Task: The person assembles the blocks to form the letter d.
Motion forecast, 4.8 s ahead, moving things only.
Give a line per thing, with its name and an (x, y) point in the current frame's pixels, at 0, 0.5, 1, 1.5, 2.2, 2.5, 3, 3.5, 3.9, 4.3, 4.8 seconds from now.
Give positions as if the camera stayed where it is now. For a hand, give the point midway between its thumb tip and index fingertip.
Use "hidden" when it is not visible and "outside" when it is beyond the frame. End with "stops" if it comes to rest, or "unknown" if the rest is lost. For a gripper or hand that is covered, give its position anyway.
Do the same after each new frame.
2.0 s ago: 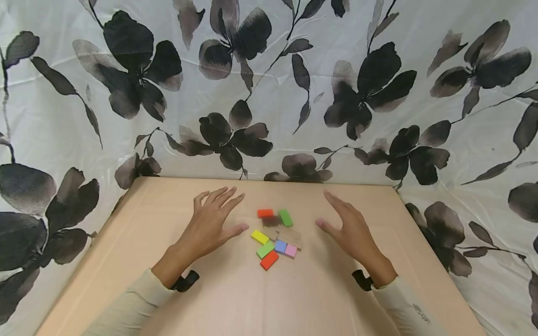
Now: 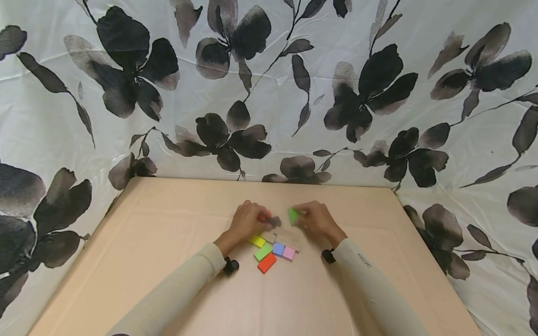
green block: (293, 217) (298, 209) (301, 208) (298, 209) stops
dark brown block: (274, 222) (285, 215) (295, 223) (299, 226) stops
long wooden plank: (288, 237) (288, 237) (288, 237) (288, 237) hidden hidden hidden hidden hidden (289, 246) (290, 268)
long wooden plank: (288, 245) (288, 245) (288, 245) (288, 245) (288, 245) (288, 245) (288, 245) (288, 245) (288, 245) (289, 256) (283, 277)
red block: (266, 263) (266, 263) (266, 263) (266, 263) (266, 263) (266, 263) (266, 263) (266, 263) (266, 263) (263, 272) (254, 295)
blue square block: (278, 249) (278, 249) (278, 249) (278, 249) (278, 249) (278, 249) (278, 249) (278, 249) (278, 249) (273, 259) (272, 288)
pink square block: (288, 253) (288, 253) (288, 253) (288, 253) (288, 253) (288, 253) (288, 253) (288, 253) (288, 253) (283, 264) (284, 289)
left hand: (270, 223) (282, 217) (290, 222) (295, 227) (295, 234) (295, 234) (295, 233) (290, 238) (288, 239) (284, 248) (285, 267)
right hand: (292, 216) (298, 208) (301, 206) (299, 208) (296, 209) (297, 208) (298, 208) (300, 218) stops

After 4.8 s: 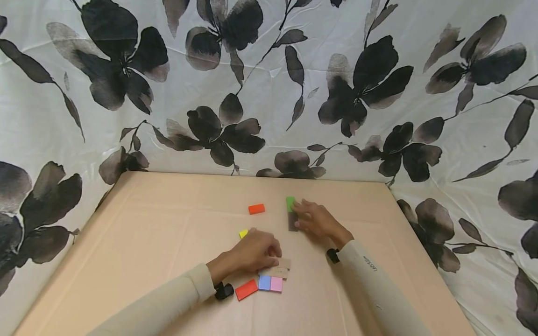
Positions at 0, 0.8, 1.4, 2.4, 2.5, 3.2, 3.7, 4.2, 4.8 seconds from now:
long wooden plank: (282, 263) (289, 248) (294, 241) stops
left hand: (278, 262) (287, 249) (292, 247) (293, 252) (292, 251) (290, 224) stops

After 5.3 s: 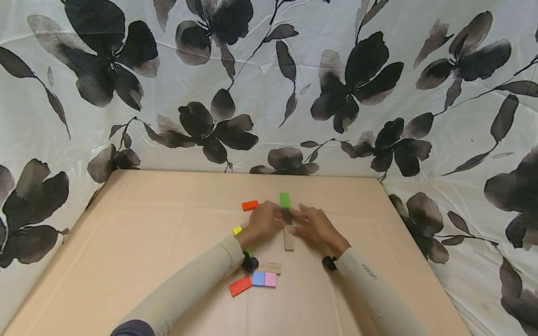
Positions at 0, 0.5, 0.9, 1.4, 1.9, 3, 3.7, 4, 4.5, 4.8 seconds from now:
left hand: (282, 218) (283, 221) (282, 222) (282, 224) (282, 224) (281, 224) (281, 221) (281, 220) (276, 220) (257, 223)

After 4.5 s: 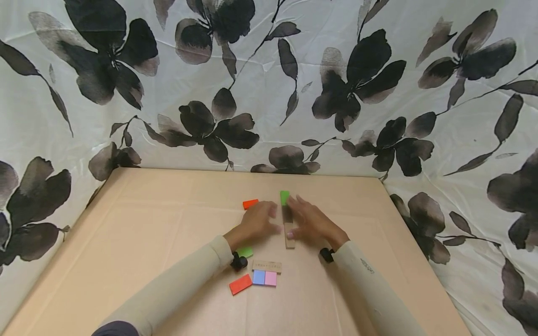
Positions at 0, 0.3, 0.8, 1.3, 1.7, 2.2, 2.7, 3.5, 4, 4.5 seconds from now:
long wooden plank: (266, 267) (266, 267) (266, 267) (269, 267) (276, 267) (286, 266) (291, 262) stops
blue square block: (259, 277) (259, 277) (259, 277) (259, 277) (261, 291) stops
pink square block: (271, 278) (271, 278) (271, 278) (271, 278) (275, 284) (290, 293) stops
left hand: (276, 219) (258, 222) (257, 245) (261, 266) (269, 272) (284, 270) (289, 265) stops

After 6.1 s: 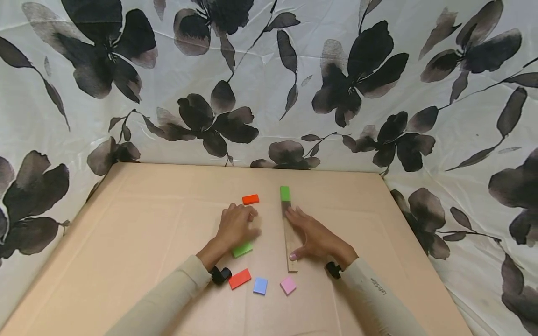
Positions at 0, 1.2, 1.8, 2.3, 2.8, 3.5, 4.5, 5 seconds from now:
short wooden block: (255, 223) (276, 219) stops
orange-red block: (250, 199) (250, 199) (250, 199) (251, 199) (252, 199) (256, 219) stops
left hand: (256, 223) (272, 218) (272, 216) (265, 205) (252, 201) (257, 221) stops

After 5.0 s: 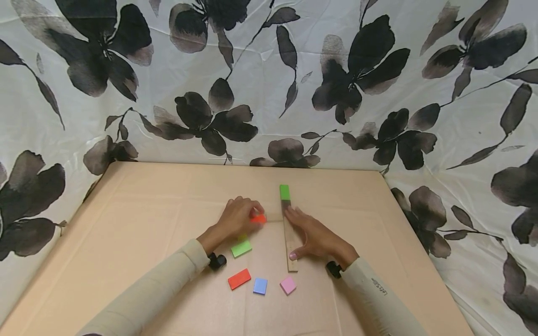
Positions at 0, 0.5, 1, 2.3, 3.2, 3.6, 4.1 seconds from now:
left hand: (260, 220) (240, 226) (242, 235) (244, 233) (238, 262) stops

